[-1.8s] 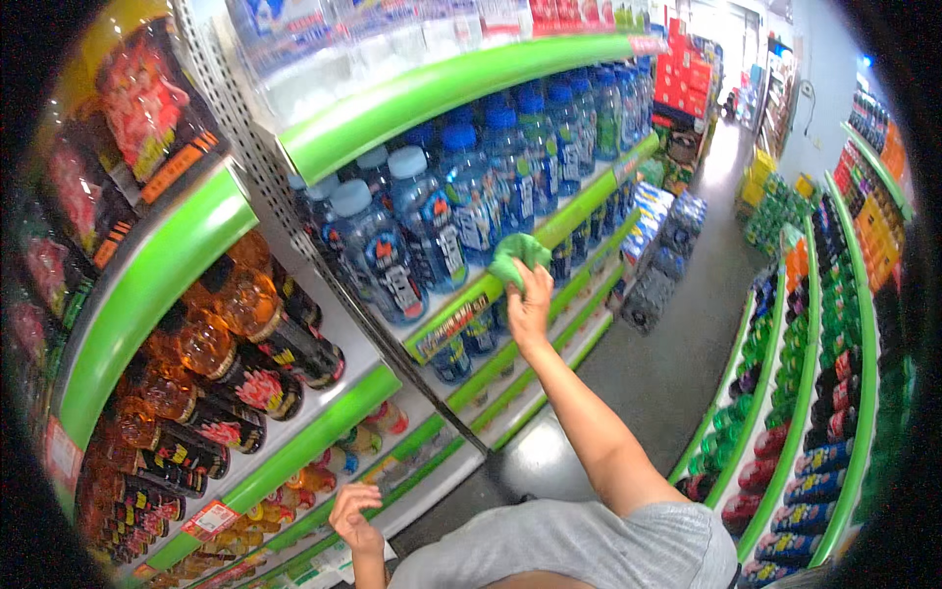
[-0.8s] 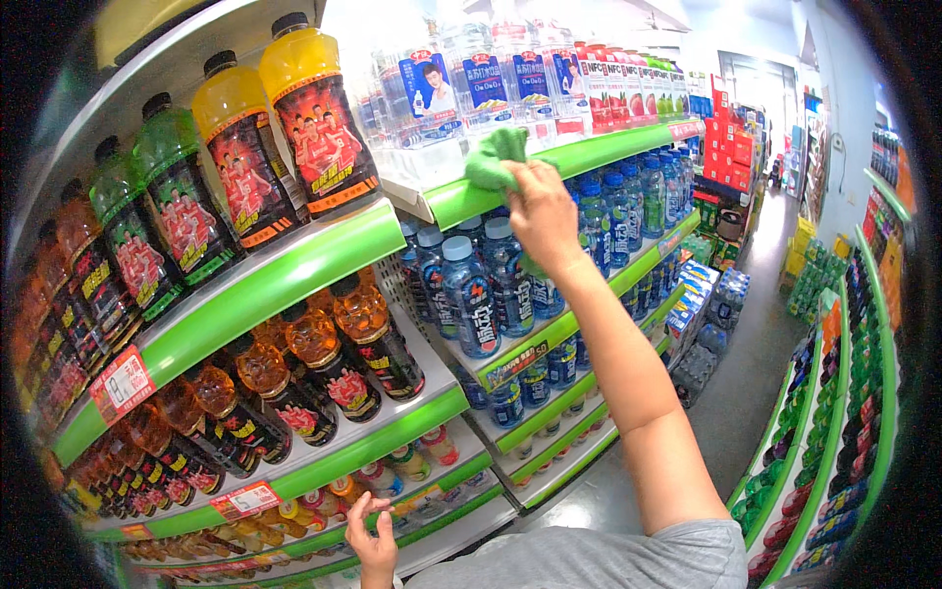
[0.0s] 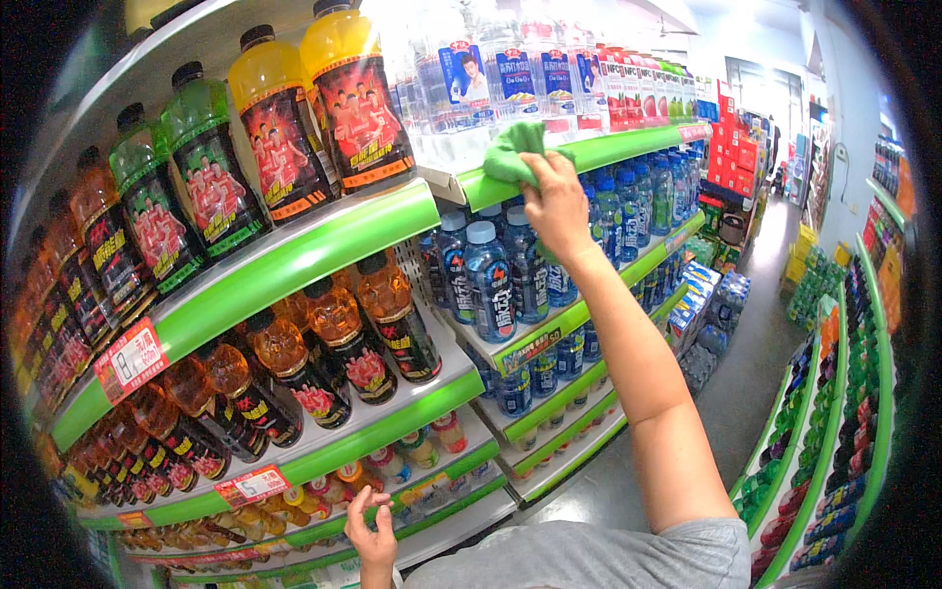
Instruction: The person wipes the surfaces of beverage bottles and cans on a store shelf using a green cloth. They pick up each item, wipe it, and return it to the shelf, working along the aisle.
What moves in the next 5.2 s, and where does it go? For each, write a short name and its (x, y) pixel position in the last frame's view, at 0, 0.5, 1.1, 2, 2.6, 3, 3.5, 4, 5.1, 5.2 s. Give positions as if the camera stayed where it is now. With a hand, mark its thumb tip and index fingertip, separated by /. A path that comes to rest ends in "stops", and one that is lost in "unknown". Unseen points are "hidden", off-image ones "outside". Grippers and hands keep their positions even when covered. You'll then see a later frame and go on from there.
green cloth: (515, 153) (545, 175) (520, 338) (513, 376) (545, 380) (479, 454) (337, 585) outside hidden hidden
left hand: (383, 506)/(367, 487) (365, 518)/(349, 498) (342, 541)/(324, 524) (392, 544)/(369, 527) (491, 551)/(486, 557) (500, 587)/outside outside outside unknown
right hand: (531, 187)/(525, 157) (554, 194)/(551, 173) (522, 343)/(524, 321) (533, 390)/(518, 369) (548, 377)/(540, 361) (467, 414)/(454, 404) (288, 554)/(288, 551) outside unknown

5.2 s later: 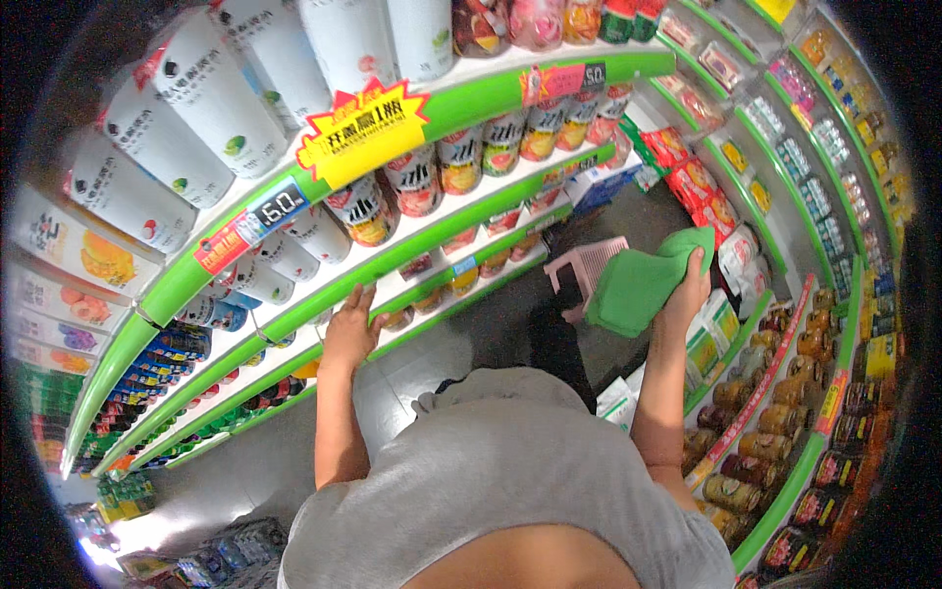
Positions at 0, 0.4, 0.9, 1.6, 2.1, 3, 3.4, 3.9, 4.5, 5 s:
green cloth: (648, 281) (619, 270) (619, 259) (536, 226) (495, 109) (465, 104) (486, 103) (605, 71) (625, 67) (601, 77)
left hand: (385, 319)/(370, 288) (377, 288)/(369, 259) (388, 281)/(381, 251) (517, 302)/(497, 232) (496, 323)/(468, 269) (389, 336)/(378, 288) (438, 299)/(421, 249) (507, 204)/(488, 132) unknown
right hand: (703, 250)/(686, 242) (673, 237)/(661, 231) (666, 225)/(654, 222) (548, 194)/(546, 157) (478, 133)/(490, 100) (463, 154)/(452, 109) (489, 139)/(471, 107) (601, 100)/(604, 71) (645, 49)/(637, 21) (624, 55)/(610, 19)

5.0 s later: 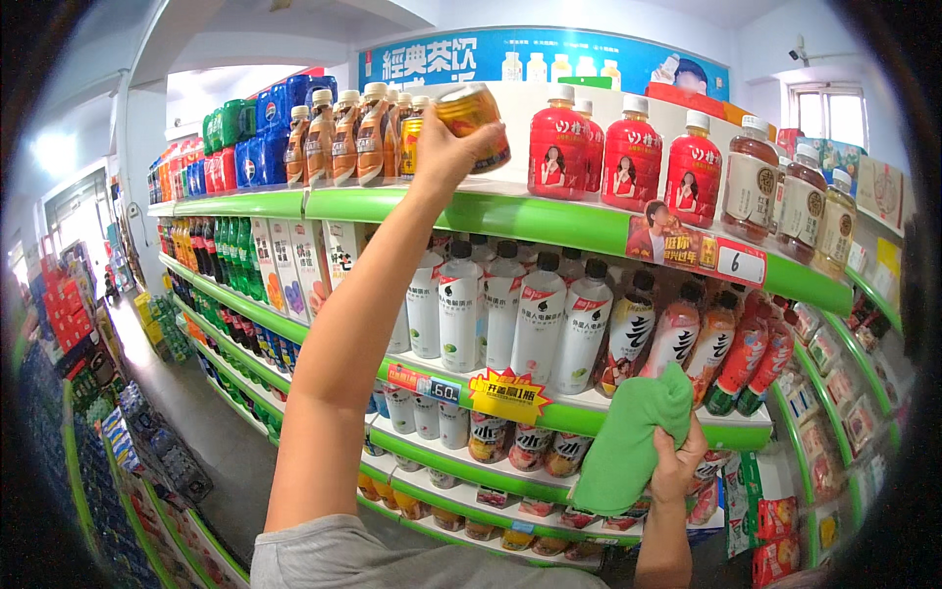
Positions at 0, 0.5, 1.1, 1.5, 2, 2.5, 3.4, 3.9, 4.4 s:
green cloth: (633, 437) (606, 365) (518, 389) (550, 367) (491, 409) (509, 391) (521, 416) (562, 458) (569, 458)
gold Red Bull can: (471, 128) (511, 371) (488, 383) (500, 390) (438, 359) (461, 363) (459, 262) (491, 132) (496, 151)
left hand: (497, 130)/(458, 111) (528, 408)/(499, 325) (519, 429)/(496, 350) (513, 439)/(487, 345) (409, 378)/(442, 333) (470, 375)/(450, 324) (481, 266)/(455, 218) (518, 130)/(482, 96) (519, 152)/(490, 121)
right hand: (658, 427)/(665, 400) (596, 399)/(609, 356) (524, 449)/(501, 403) (521, 417)/(539, 373) (475, 447)/(472, 408) (471, 423)/(503, 369) (510, 438)/(524, 402) (547, 484)/(560, 448) (555, 482)/(571, 453)

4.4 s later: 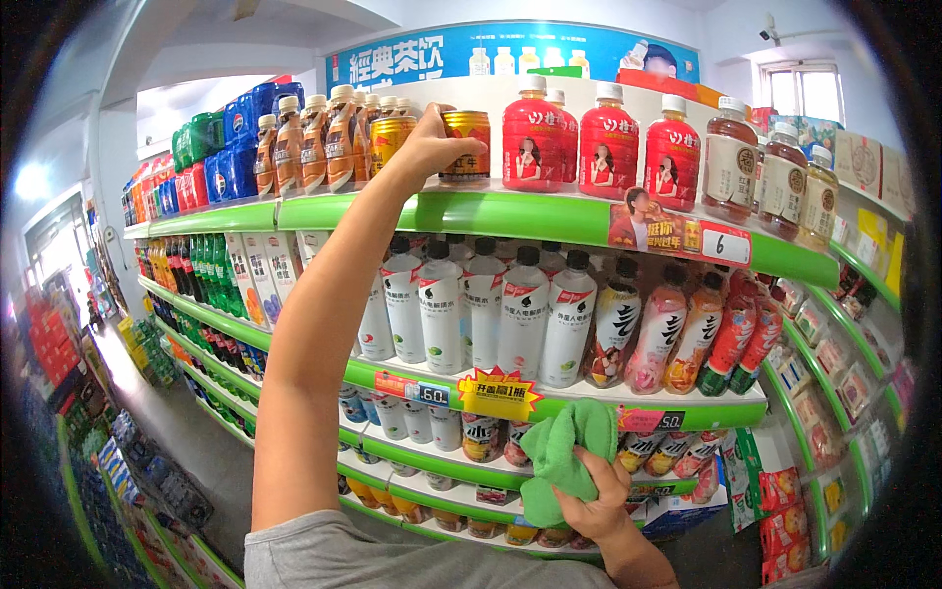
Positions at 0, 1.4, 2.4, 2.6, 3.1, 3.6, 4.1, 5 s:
green cloth: (565, 454) (568, 445) (539, 406) (538, 409) (543, 398) (502, 432) (553, 424) (549, 404)
gold Red Bull can: (389, 144) (370, 105) (499, 391) (503, 395) (500, 401) (475, 398) (512, 407) (516, 404)
left hand: (487, 145)/(455, 116) (409, 116)/(328, 69) (513, 421)/(450, 360) (515, 425)/(457, 364) (513, 426)/(462, 370) (511, 435)/(444, 365) (464, 373)/(514, 377) (467, 391)/(510, 373)
right hand: (553, 479)/(567, 449) (560, 462)/(581, 429) (547, 392)/(548, 354) (542, 395)/(543, 363) (523, 426)/(533, 377) (535, 468)/(506, 435) (549, 414)/(558, 383) (517, 417)/(538, 368)

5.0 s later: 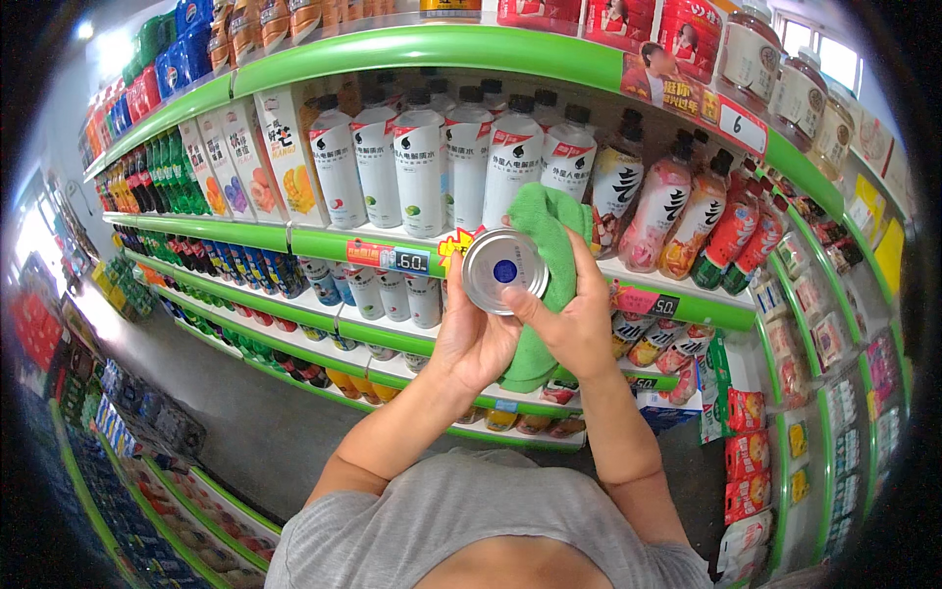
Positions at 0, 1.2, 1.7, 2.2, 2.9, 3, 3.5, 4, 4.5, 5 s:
green cloth: (551, 265) (527, 221) (520, 216) (521, 212) (509, 279) (498, 287) (524, 350) (526, 360) (516, 363) (509, 364)
gold Red Bull can: (505, 271) (504, 272) (502, 270) (502, 269) (453, 264) (449, 255) (481, 299) outside outside outside
left hand: (451, 251)/(501, 231) (472, 272)/(508, 249) (469, 274)/(501, 250) (472, 275)/(504, 253) (439, 262)/(458, 231) (485, 283)/(437, 217) (523, 357)/(411, 220) (413, 60)/outside outside outside
right hand: (515, 279)/(537, 222) (514, 249)/(512, 198) (503, 284)/(512, 196) (498, 282)/(516, 201) (500, 339)/(489, 275) (502, 345)/(485, 275) (550, 278)/(521, 262) (564, 321)/(538, 299) (542, 340)/(524, 311) (536, 341)/(518, 313)

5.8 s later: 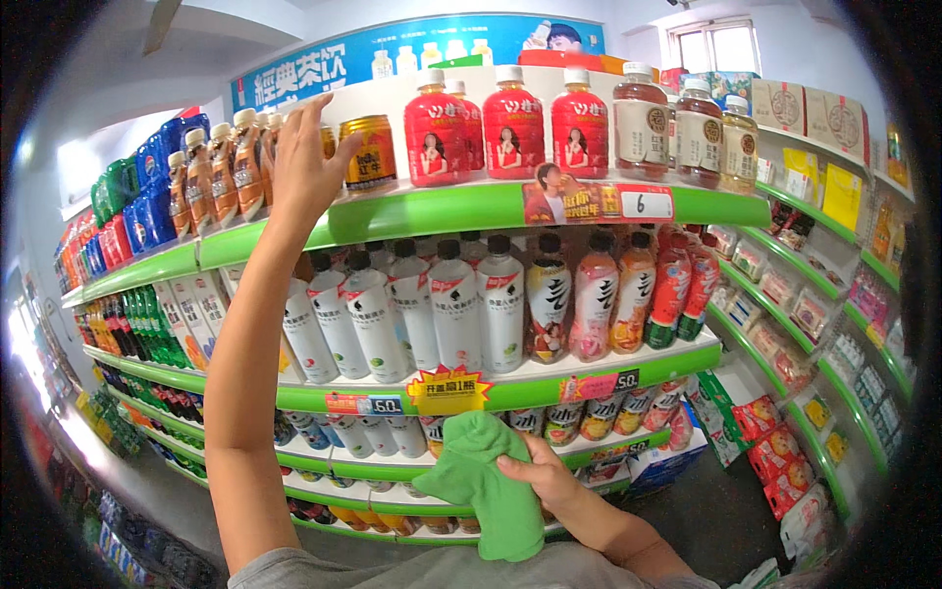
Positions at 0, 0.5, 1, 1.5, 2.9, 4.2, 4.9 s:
green cloth: (484, 479) (512, 482) (550, 458) (506, 440) (510, 459) (506, 437) (525, 444)
red bottle with white cap: (436, 131) (438, 130) (385, 195) (473, 445) hidden (466, 433) (485, 421)
left hand: (356, 139)/(327, 96) (479, 142)/(391, 94) (427, 222)/(354, 167) (514, 470)/(446, 413) (516, 497)/(486, 446) (510, 465)/(445, 414) (509, 445)/(463, 390)
right hand: (497, 460)/(477, 441) (526, 464)/(505, 443) (577, 433)/(557, 418) (520, 468)/(514, 393) (524, 497)/(500, 447) (494, 468)/(498, 415) (517, 443)/(521, 396)

